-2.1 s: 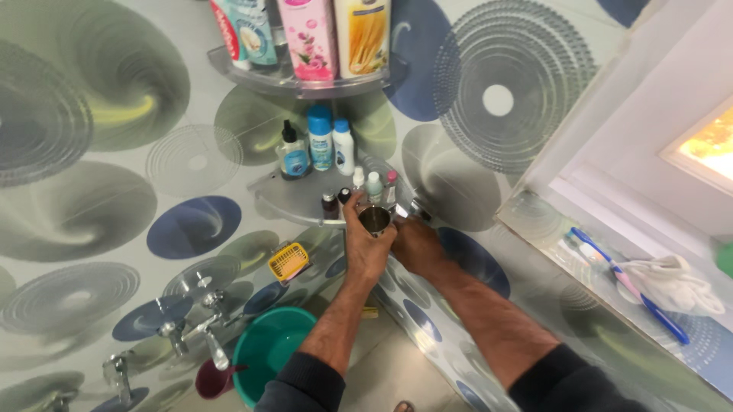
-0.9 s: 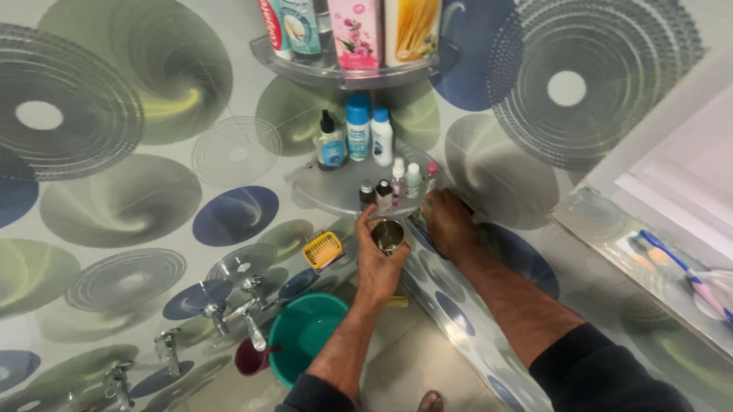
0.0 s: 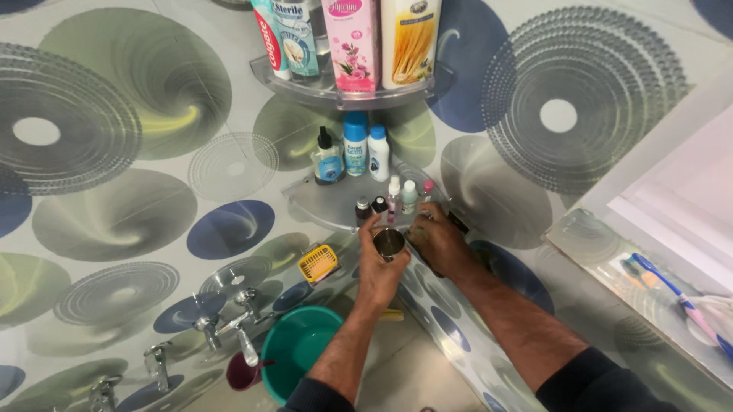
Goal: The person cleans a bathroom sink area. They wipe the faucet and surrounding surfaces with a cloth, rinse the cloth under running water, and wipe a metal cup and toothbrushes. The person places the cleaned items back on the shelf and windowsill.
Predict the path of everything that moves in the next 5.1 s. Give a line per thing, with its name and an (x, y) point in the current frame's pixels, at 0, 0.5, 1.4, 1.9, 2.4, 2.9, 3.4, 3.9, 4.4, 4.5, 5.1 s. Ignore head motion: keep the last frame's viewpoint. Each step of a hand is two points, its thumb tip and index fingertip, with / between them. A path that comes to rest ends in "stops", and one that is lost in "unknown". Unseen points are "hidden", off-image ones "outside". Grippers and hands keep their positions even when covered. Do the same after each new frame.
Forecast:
small steel cup: (388, 244) (386, 244) (425, 218) (437, 239) (437, 230) stops
olive green cloth: (419, 228) (416, 236) (475, 331) (471, 325) (499, 311) outside outside outside stops
small white cloth: (717, 317) (717, 317) (717, 317) (717, 317) (717, 317) (717, 317) (717, 317) outside (627, 298) (612, 308) (400, 329)
blue and pink toothbrush: (692, 309) (692, 309) (692, 309) (692, 309) (692, 309) (692, 309) (692, 309) (677, 256) (663, 306) (608, 291) (401, 271)
left hand: (406, 250)/(379, 215) (404, 251)/(377, 217) (443, 229)/(426, 197) (450, 254)/(440, 220) (511, 316)/(508, 291) outside outside (730, 308)/outside (639, 326)/(632, 298) (627, 343)/(632, 321) (378, 303)/(419, 334)
right hand: (416, 236)/(414, 232) (422, 234)/(420, 221) (470, 282)/(467, 284) (492, 283)/(486, 283) (563, 299)/(543, 284) outside outside outside outside (642, 374)/(645, 361) (409, 349)/(394, 313)

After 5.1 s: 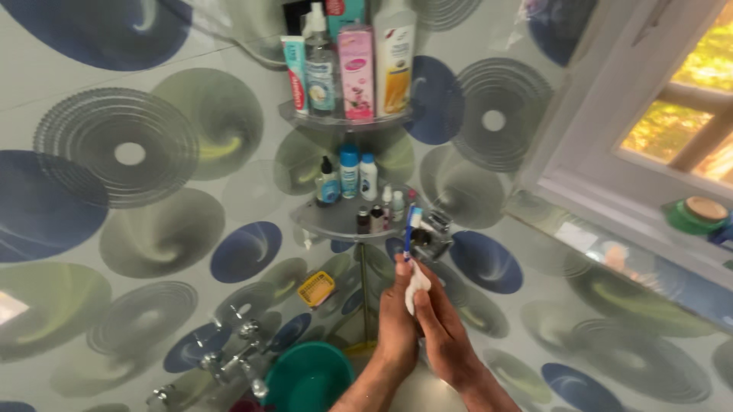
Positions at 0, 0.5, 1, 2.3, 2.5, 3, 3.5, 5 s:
small white cloth: (416, 287) (388, 263) (373, 250) (392, 257) (382, 266) (360, 284) (379, 289) (460, 229)
blue and pink toothbrush: (408, 253) (380, 254) (397, 232) (392, 248) (377, 279) (359, 247) (372, 293) (404, 233)
left hand: (399, 267)/(429, 290) (372, 269)/(380, 271) (378, 271)/(396, 288) (344, 261)/(362, 246) (361, 253)/(388, 253) (354, 236)/(366, 235) (366, 256)/(383, 266) (400, 221)/(413, 230)
right hand: (427, 291)/(411, 270) (398, 250)/(393, 255) (375, 242)/(367, 254) (393, 252)/(378, 266) (385, 261)/(370, 284) (360, 294)/(353, 276) (379, 299)/(371, 299) (460, 234)/(459, 219)

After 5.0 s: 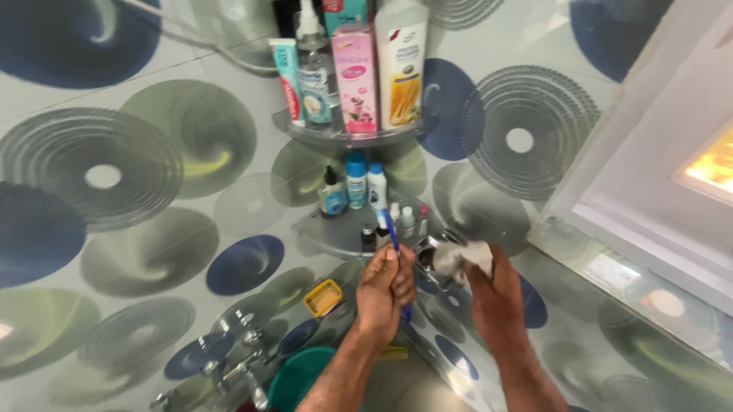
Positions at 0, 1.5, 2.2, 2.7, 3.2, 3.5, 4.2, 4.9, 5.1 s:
small white cloth: (463, 260) (462, 245) (449, 263) (480, 313) (475, 309) (472, 306) (465, 300) (439, 268) (439, 270)
blue and pink toothbrush: (397, 260) (457, 245) (447, 257) (444, 255) (444, 267) (446, 268) (453, 269) (438, 286) (449, 283)
left hand: (391, 248)/(406, 259) (449, 249)/(462, 238) (434, 261)/(442, 248) (435, 256)/(441, 235) (440, 260)/(447, 249) (442, 275)/(437, 234) (422, 305)/(403, 280) (424, 308)/(415, 300) (425, 309)/(415, 301)
right hand: (462, 266)/(463, 247) (461, 240)/(463, 229) (447, 263)/(452, 248) (477, 307)/(475, 301) (442, 286)/(443, 285) (445, 292)/(445, 287) (462, 296)/(463, 293) (446, 267)/(441, 260) (448, 270)/(438, 261)

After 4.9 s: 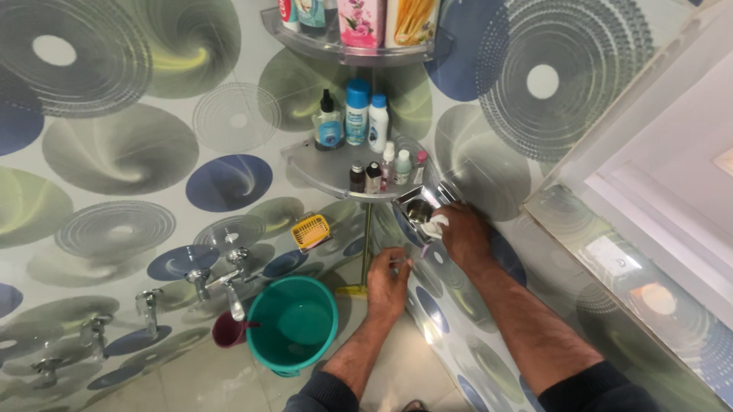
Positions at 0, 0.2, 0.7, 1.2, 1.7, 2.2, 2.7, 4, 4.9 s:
small white cloth: (434, 227) (433, 228) (368, 253) (184, 321) outside outside hidden outside (233, 409)
blue and pink toothbrush: (428, 245) (440, 244) (431, 226) stops
yellow toothbrush: hidden hidden outside outside outside outside outside (2, 251) (313, 366)
left hand: (410, 264)/(402, 255) (411, 266)/(402, 256) (348, 258)/(359, 235) (170, 343)/(225, 299) outside outside outside outside (248, 409)/outside
right hand: (442, 227)/(437, 219) (443, 230)/(434, 219) (366, 255)/(352, 242) (181, 309)/(173, 283) outside outside outside outside (256, 386)/(230, 384)

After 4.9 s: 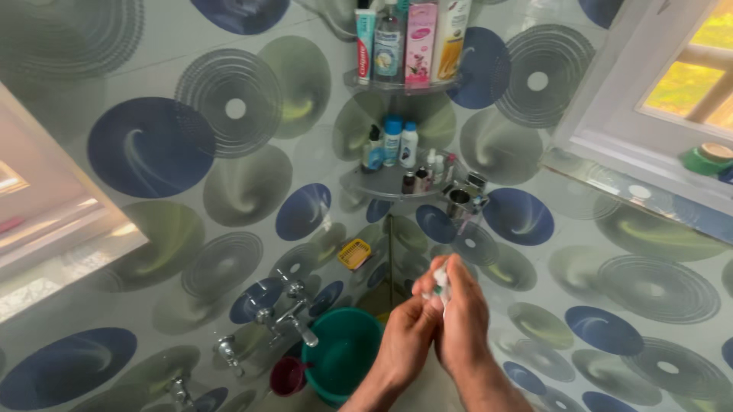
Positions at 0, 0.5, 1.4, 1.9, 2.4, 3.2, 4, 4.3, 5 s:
small white cloth: (441, 282) (471, 238) (483, 177) (463, 216) (445, 249) (449, 196) (459, 215) (458, 209) (486, 223)
yellow toothbrush: (439, 295) (470, 252) (473, 173) (467, 187) (443, 191) (452, 195) (465, 210) (455, 205) (444, 208)
left hand: (434, 299)/(444, 318) (460, 249)/(467, 256) (474, 178)/(483, 167) (472, 184)/(471, 185) (431, 168)/(444, 166) (442, 213)/(451, 230) (454, 230)/(453, 237) (444, 222)/(456, 232) (439, 213)/(451, 208)
right hand: (453, 260)/(432, 270) (489, 243)/(485, 226) (487, 181)/(479, 177) (472, 206)/(468, 199) (449, 224)/(441, 248) (454, 189)/(442, 185) (460, 202)/(451, 215) (456, 214)/(451, 204) (487, 215)/(477, 221)

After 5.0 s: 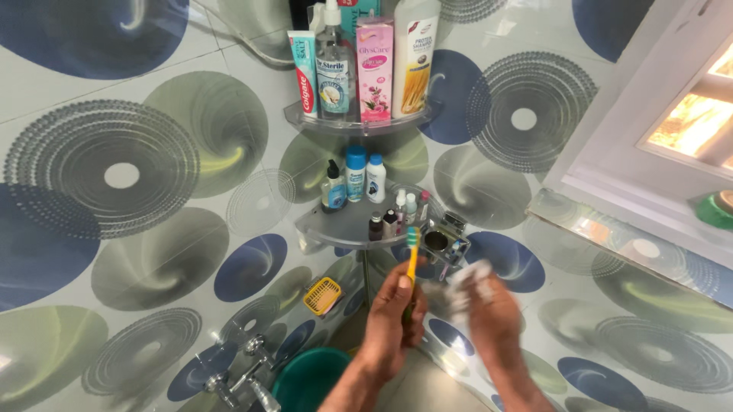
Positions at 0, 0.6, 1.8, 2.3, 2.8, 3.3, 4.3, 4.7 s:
small white cloth: (467, 286) (421, 272) (429, 271) (394, 267) (415, 264) (397, 272) (418, 309) (459, 276)
yellow toothbrush: (411, 275) (432, 263) (441, 275) (417, 268) (431, 261) (414, 279) (419, 254) (404, 226)
left hand: (405, 281)/(422, 271) (418, 270)/(438, 274) (433, 280)/(444, 299) (407, 274)/(430, 286) (420, 281)/(415, 265) (400, 272)/(395, 254) (418, 258)/(436, 265) (402, 235)/(419, 229)
right hand: (467, 277)/(456, 281) (443, 250)/(427, 242) (448, 236)/(445, 240) (419, 272)/(418, 269) (428, 270)/(423, 281) (411, 294)/(412, 277) (433, 278)/(411, 286) (480, 263)/(457, 264)

